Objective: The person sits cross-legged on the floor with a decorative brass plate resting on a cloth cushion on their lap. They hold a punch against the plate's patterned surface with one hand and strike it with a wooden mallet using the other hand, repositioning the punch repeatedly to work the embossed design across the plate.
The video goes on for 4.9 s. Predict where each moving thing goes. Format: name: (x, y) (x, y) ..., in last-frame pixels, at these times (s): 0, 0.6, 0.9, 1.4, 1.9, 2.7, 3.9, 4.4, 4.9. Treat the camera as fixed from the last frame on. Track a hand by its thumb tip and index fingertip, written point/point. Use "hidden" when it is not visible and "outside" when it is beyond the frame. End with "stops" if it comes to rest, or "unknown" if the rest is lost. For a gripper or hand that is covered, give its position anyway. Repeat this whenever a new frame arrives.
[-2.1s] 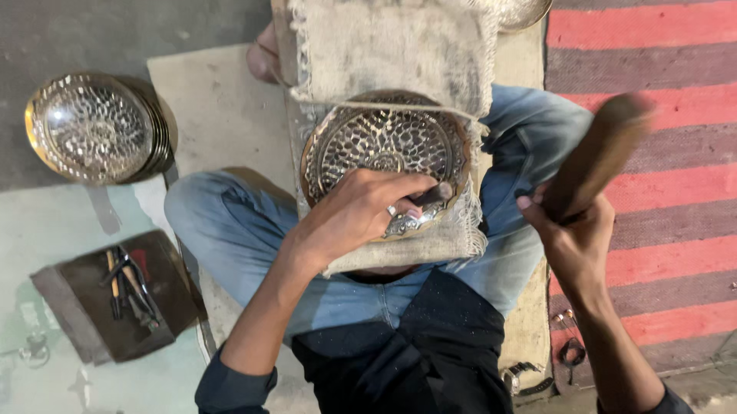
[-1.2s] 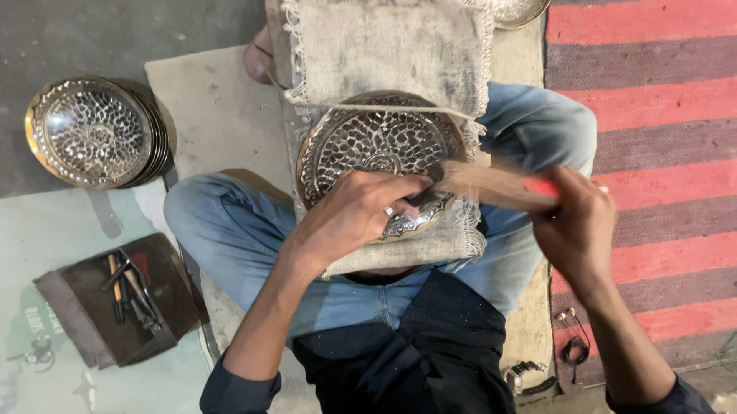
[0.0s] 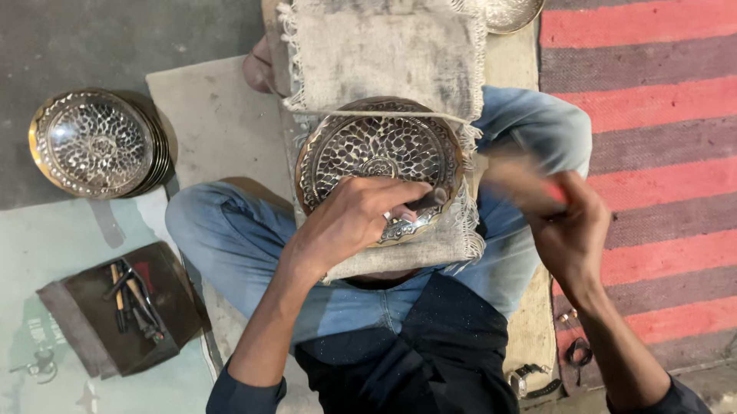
wooden mallet with red tape: (530, 187) (641, 119) (525, 131) (475, 160) (512, 112) (474, 159) (523, 114) (480, 138) (465, 154)
metal punch: (428, 201) (384, 192) (388, 194) (386, 196) (387, 195) (387, 195) (383, 192) (380, 195) (380, 198)
left hand: (383, 210)/(425, 187) (384, 210)/(389, 186) (383, 208)/(392, 184) (376, 211)/(387, 180) (375, 212)/(389, 179) (369, 217)/(390, 180) (381, 209)/(382, 179) (378, 212)/(379, 185) (373, 219)/(378, 182)
right hand: (529, 199)/(539, 193) (543, 188)/(563, 155) (544, 156)/(554, 106) (533, 165)/(518, 135) (507, 164)/(533, 135) (527, 175)/(513, 140) (555, 142)/(558, 90) (543, 136)/(519, 100) (525, 137)/(502, 122)

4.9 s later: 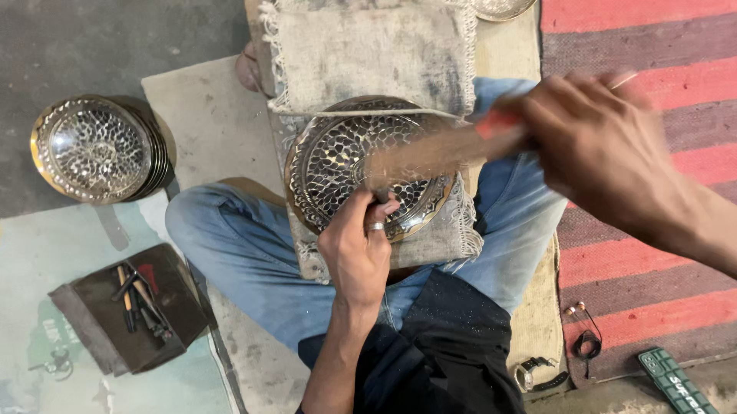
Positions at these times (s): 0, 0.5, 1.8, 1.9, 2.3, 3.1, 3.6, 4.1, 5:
wooden mallet with red tape: (466, 146) (498, 117) (508, 123) (566, 65) (528, 100) (498, 123) (487, 139) (485, 141) (504, 137)
left hand: (374, 215)/(378, 178) (376, 209)/(380, 179) (377, 196)/(380, 179) (380, 197)/(379, 180) (378, 204)/(380, 173) (375, 206)/(378, 172) (372, 206)/(378, 173) (374, 210)/(384, 173) (378, 200)/(393, 172)
right hand: (529, 127)/(504, 112) (528, 138)/(530, 93) (543, 148)/(546, 98) (535, 139)/(568, 94) (543, 124)/(552, 69) (535, 145)/(532, 100) (547, 143)/(532, 106) (546, 150)/(538, 109) (544, 146)/(534, 121)

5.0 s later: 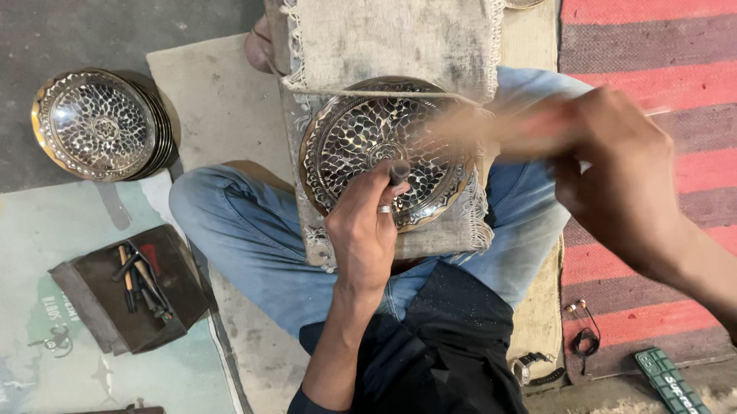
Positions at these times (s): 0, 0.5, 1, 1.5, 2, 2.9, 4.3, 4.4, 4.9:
wooden mallet with red tape: (516, 130) (641, 198) (569, 135) (553, 127) (550, 126) (595, 110) (518, 144) (597, 119) (542, 129)
metal punch: (397, 175) (411, 164) (422, 175) (425, 174) (424, 174) (420, 167) (424, 163) (431, 163) (431, 163)
left hand: (385, 190)/(401, 162) (393, 182)/(417, 152) (393, 182)/(417, 156) (393, 182)/(418, 155) (386, 185)/(419, 156) (393, 180)/(413, 152) (393, 167)/(421, 149) stops
right hand: (557, 141)/(548, 115) (560, 193)/(587, 157) (583, 142)/(594, 104) (545, 139)/(559, 110) (531, 146)/(557, 108) (532, 148)/(560, 109) (567, 147)/(569, 134) (536, 132)/(555, 131) (549, 134)/(552, 120)

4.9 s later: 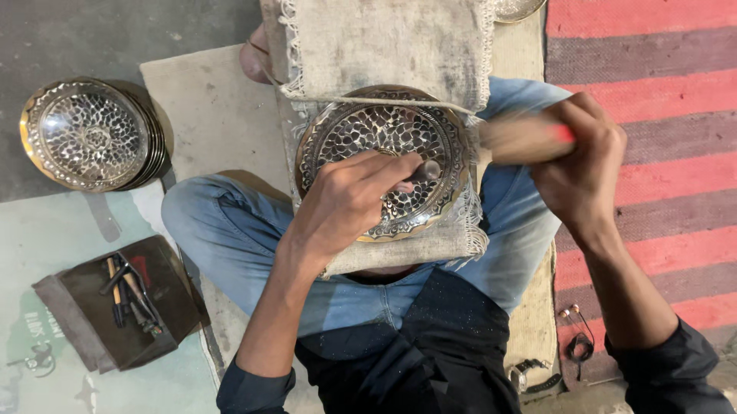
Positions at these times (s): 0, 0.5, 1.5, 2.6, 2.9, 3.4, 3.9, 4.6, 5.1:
wooden mallet with red tape: (530, 138) (503, 153) (527, 149) (553, 113) (522, 122) (521, 124) (486, 146) (546, 128) (624, 68)
metal punch: (424, 171) (419, 172) (425, 171) (400, 175) (401, 175) (402, 175) (397, 178) (407, 175) (397, 171)
left hand: (386, 178)/(416, 154) (387, 177)/(416, 158) (387, 173)/(417, 153) (382, 184)/(399, 160) (382, 187)/(396, 161) (378, 185)/(398, 160) (375, 189)/(397, 165) (376, 189)/(398, 161) (386, 177)/(399, 157)
right hand: (537, 142)/(540, 129) (535, 146)/(538, 139) (545, 143)/(557, 135) (562, 121)/(570, 68) (555, 128)/(537, 86) (523, 140)/(537, 100) (538, 155)/(519, 116) (518, 144)/(534, 126) (543, 133)/(580, 86)

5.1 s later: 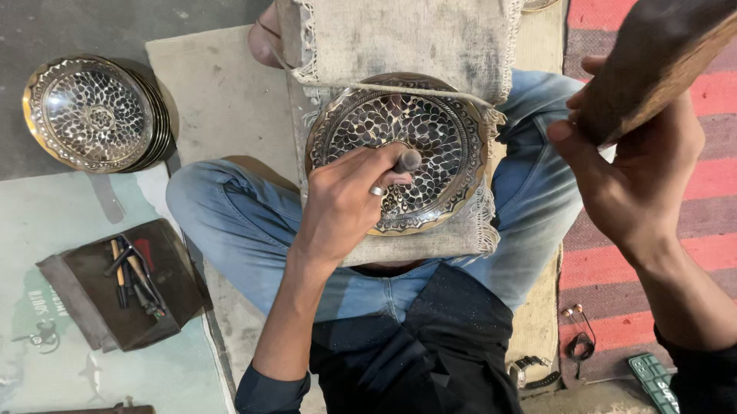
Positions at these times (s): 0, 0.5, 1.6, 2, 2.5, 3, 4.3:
wooden mallet with red tape: (651, 63) (573, 109) (675, 95) (523, 80) (472, 127) (447, 93) (467, 129)
metal punch: (407, 162) (410, 160) (376, 185) (381, 190) (384, 194) (381, 192) (377, 195)
left hand: (395, 168)/(410, 148) (387, 170)/(410, 145) (404, 192)/(389, 184) (386, 214)/(390, 187) (386, 217)/(391, 189) (385, 213)/(390, 192) (379, 204)/(386, 188)
right hand: (560, 129)/(602, 81) (559, 122)/(578, 91) (609, 130)/(649, 74) (585, 73)/(592, 27) (544, 99)/(509, 65) (525, 118)/(512, 71) (547, 111)/(523, 71)

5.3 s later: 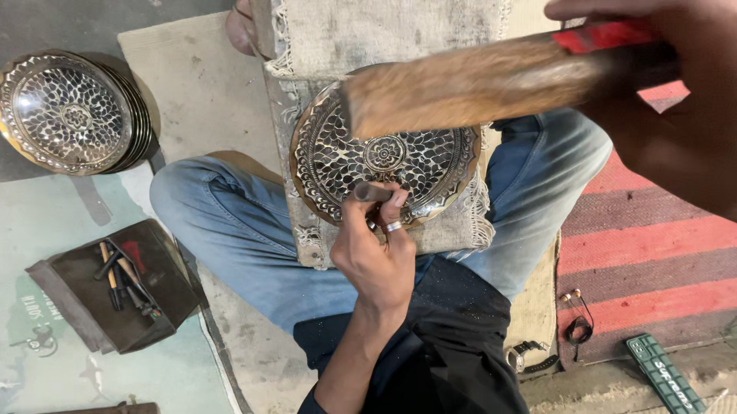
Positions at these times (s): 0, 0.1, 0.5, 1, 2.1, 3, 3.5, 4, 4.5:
wooden mallet with red tape: (518, 77) (506, 87) (461, 125) (433, 109) (466, 128) (673, 66) (686, 57) (480, 120) (446, 121)
metal punch: (373, 192) (373, 192) (375, 193) (374, 189) (369, 190) (350, 182) (354, 179) (370, 183) (369, 183)
left hand: (394, 194)/(382, 188) (392, 194)/(383, 187) (394, 193)/(384, 186) (394, 192)/(384, 190) (388, 191)/(384, 184) (384, 187)/(356, 172) (385, 180)/(367, 174) (374, 199)/(377, 177) (373, 192)/(376, 178)
right hand: (556, 88)/(563, 15) (549, 77)/(550, 15) (523, 105)/(494, 56) (516, 109)/(503, 59) (547, 112)/(511, 59) (598, 136)/(622, 73) (595, 143)/(622, 93) (558, 91)/(539, 43) (522, 98)/(491, 56)

